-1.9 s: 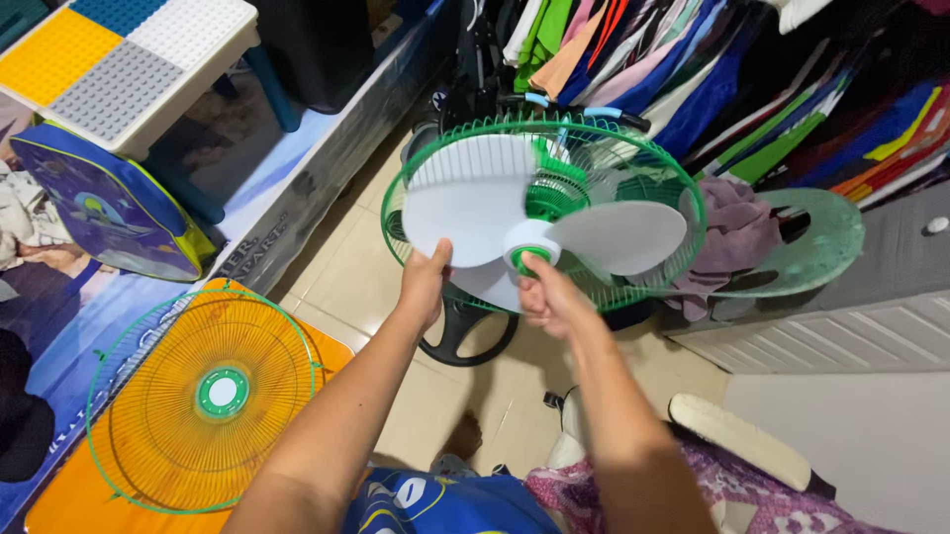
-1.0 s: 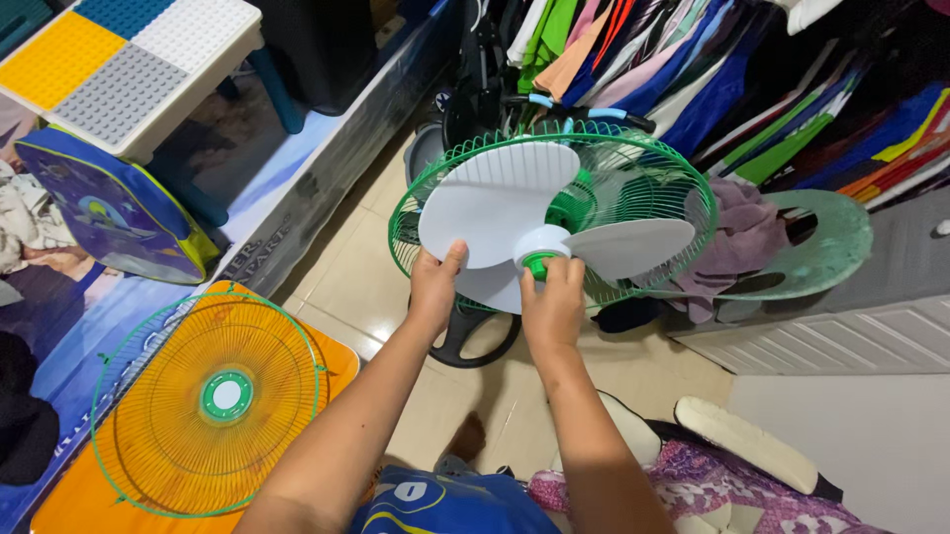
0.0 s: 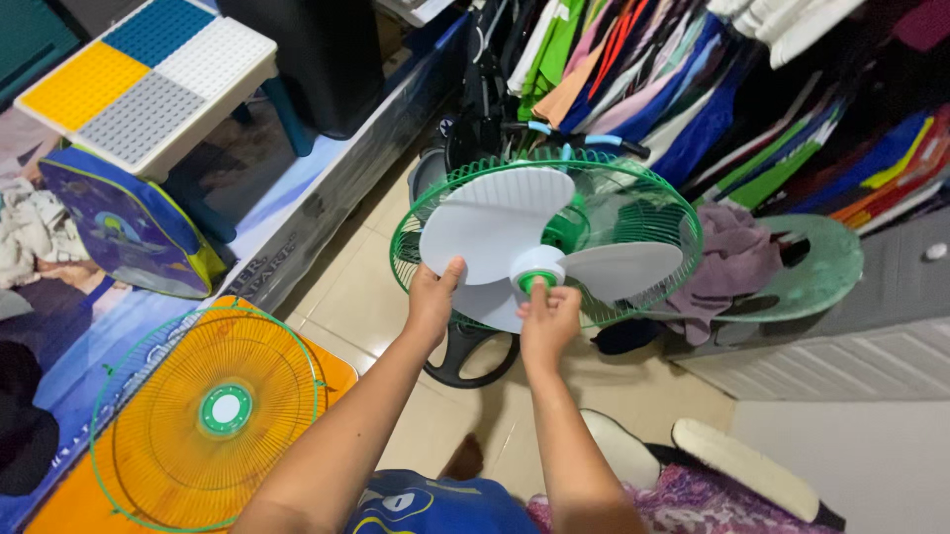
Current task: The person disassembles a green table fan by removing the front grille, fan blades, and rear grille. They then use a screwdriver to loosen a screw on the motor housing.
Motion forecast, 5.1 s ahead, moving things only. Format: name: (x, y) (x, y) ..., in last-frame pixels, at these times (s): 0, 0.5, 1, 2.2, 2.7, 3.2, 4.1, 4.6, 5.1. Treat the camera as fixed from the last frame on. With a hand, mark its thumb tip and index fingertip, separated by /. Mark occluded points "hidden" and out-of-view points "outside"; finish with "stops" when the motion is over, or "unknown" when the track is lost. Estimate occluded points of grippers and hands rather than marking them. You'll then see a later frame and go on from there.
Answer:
green blade cap knob: (536, 282) (536, 283) (536, 283) (538, 283) (536, 285) (535, 283) (535, 282) (530, 302) (421, 329)
left hand: (461, 260)/(461, 254) (460, 258)/(459, 251) (459, 259)/(458, 251) (461, 256)/(457, 252) (458, 258)/(456, 253) (458, 258)/(457, 254) (457, 257)/(455, 252) (449, 258)/(449, 258) (397, 324)/(407, 318)
right hand: (538, 280)/(548, 288) (528, 289)/(554, 293) (526, 288)/(548, 281) (525, 283)/(564, 277) (545, 280)/(532, 294) (551, 283)/(534, 294) (548, 282)/(531, 297) (546, 303)/(521, 313) (432, 341)/(434, 324)

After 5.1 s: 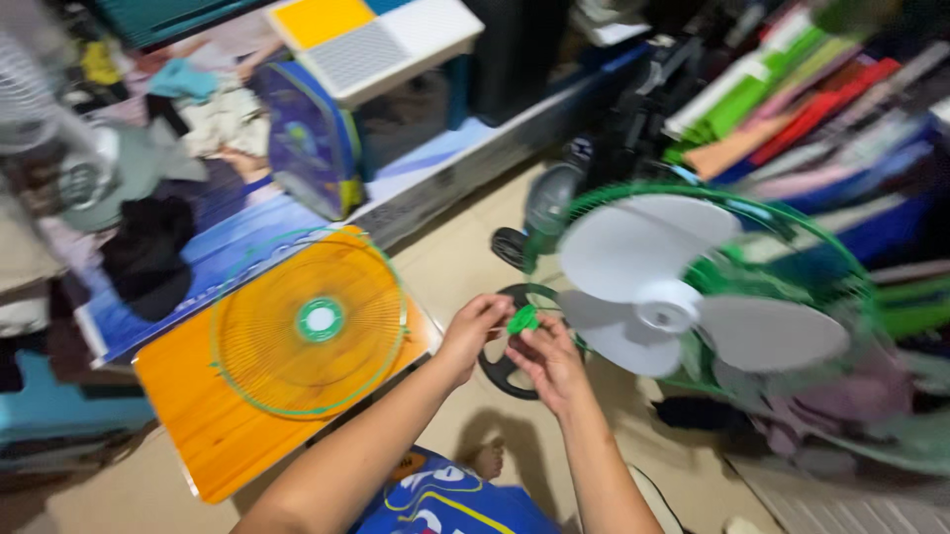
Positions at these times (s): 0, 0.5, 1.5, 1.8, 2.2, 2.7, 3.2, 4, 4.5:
green blade cap knob: (522, 319) (358, 342) (339, 339) stops
white three-blade fan propeller: (668, 309) (668, 309) (668, 309) (668, 309) (638, 306) (637, 311) (635, 310) (635, 299) (638, 302)
left hand: (500, 306)/(509, 304) (311, 391)/(317, 394) (429, 328)/(434, 329) (548, 318)/(551, 308) (603, 331)/(597, 304) (624, 311)/(619, 301) (621, 307)/(619, 305) (616, 283)/(634, 304) (622, 282)/(644, 301)
right hand: (528, 333)/(533, 319) (358, 349)/(370, 337) (504, 377)/(509, 364) (621, 365)/(642, 358) (629, 325)/(650, 312) (632, 326)/(642, 311) (632, 323)/(643, 314) (629, 315)/(669, 321) (631, 314)/(632, 323)

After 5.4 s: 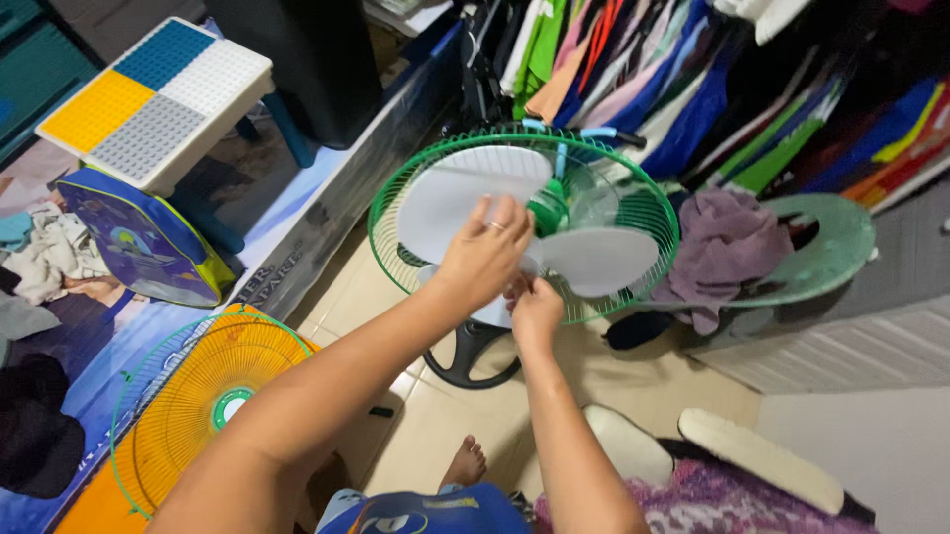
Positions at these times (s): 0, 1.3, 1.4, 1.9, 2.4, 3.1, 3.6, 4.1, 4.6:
white three-blade fan propeller: (525, 260) (517, 242) (518, 235) (492, 247) (494, 249) (490, 251) (483, 263) (468, 346) (212, 417)
left hand: (516, 254)/(527, 210) (476, 292)/(473, 237) (489, 290)/(477, 232) (508, 279)/(490, 247) (514, 287)/(503, 250) (515, 287)/(499, 250) (512, 291)/(502, 249) (510, 369)/(505, 317) (259, 419)/(250, 413)
right hand: (516, 274)/(508, 276) (517, 275)/(558, 224) (522, 271)/(555, 217) (507, 281)/(535, 242) (521, 284)/(548, 262) (517, 284)/(539, 264) (535, 255)/(525, 265) (538, 243)/(536, 259) (542, 252)/(522, 271)

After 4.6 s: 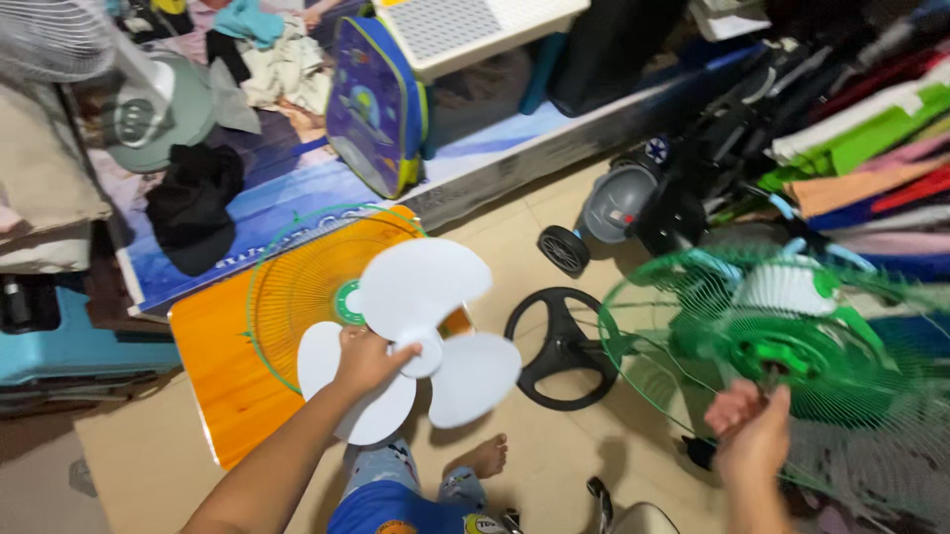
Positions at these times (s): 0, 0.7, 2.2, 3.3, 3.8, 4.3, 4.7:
white three-blade fan propeller: (417, 352) (357, 308) (389, 314) stops
green ring lock nut: (776, 359) (776, 359) (776, 359) (754, 338) (774, 352) (744, 340) (752, 351)
left hand: (416, 354)/(404, 339) (354, 311)/(340, 320) (703, 358)/(708, 360) (735, 372)/(731, 362) (733, 377)/(735, 368) (731, 378)/(731, 364) (718, 375)/(715, 365)
right hand: (781, 388)/(736, 385) (403, 348)/(398, 346) (759, 381)/(744, 374) (736, 321)/(726, 333) (750, 337)/(749, 353) (735, 328)/(729, 337) (719, 336)/(741, 347)

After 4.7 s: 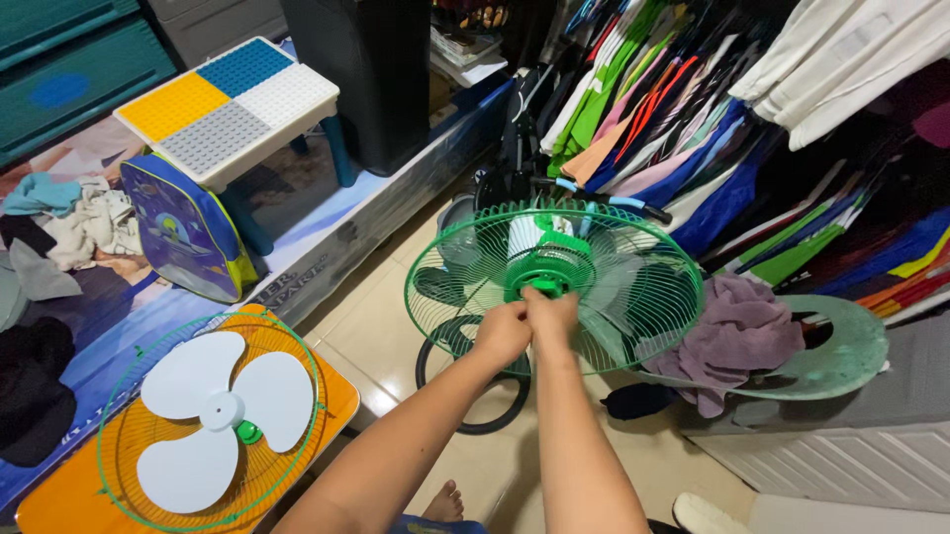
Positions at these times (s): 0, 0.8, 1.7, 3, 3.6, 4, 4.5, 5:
left hand: (532, 320)/(532, 313) (512, 294)/(511, 287) (528, 224)/(538, 186) (519, 218)/(545, 196) stops
right hand: (530, 289)/(553, 289) (536, 280)/(554, 286) (541, 278)/(567, 282) (598, 326)/(582, 323) (591, 331)/(568, 327) (574, 302)/(539, 302) (574, 293)/(563, 299) (565, 290)/(546, 292)

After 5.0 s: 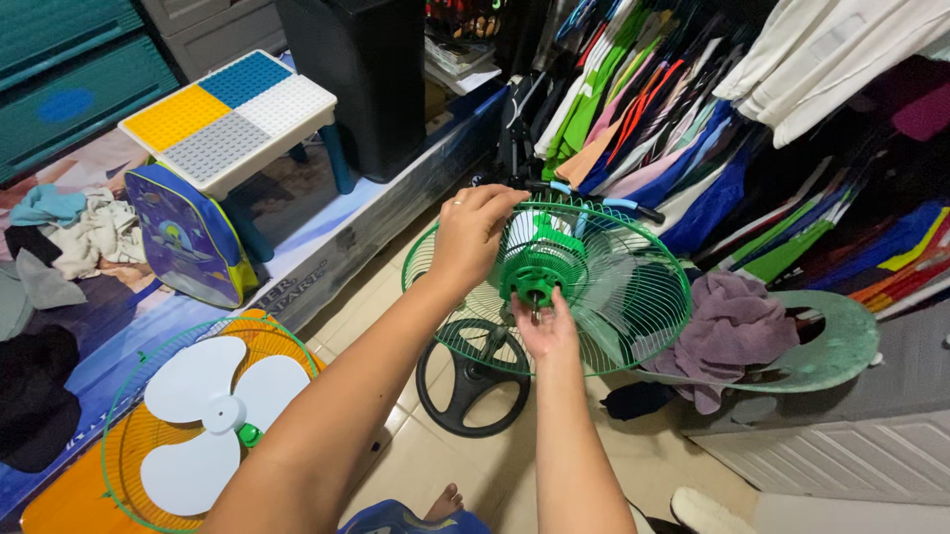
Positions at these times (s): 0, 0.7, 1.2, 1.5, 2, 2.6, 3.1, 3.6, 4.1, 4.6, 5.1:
green blade cap knob: (249, 435) (249, 435) (249, 435) (249, 435) (249, 435) (243, 431) (241, 456) outside outside (1, 533) hidden
green ring lock nut: (534, 289) (542, 293) (535, 314) (494, 368) (284, 440) (218, 463) (91, 531) outside outside outside hidden
left hand: (507, 216)/(523, 196) (441, 245)/(449, 218) (437, 241)/(441, 213) (449, 317)/(429, 281) (302, 443)/(289, 438) (240, 475)/(234, 464) outside outside outside (175, 451)/(168, 443) (410, 367)/(413, 353)
right hand: (558, 290)/(539, 293) (528, 299)/(568, 292) (558, 303)/(549, 303) (522, 350)/(513, 360) (354, 423)/(357, 425) (286, 444)/(276, 431) (277, 464)/(288, 444) (84, 524)/(60, 532) outside (172, 456)/(137, 434) (460, 376)/(468, 342)

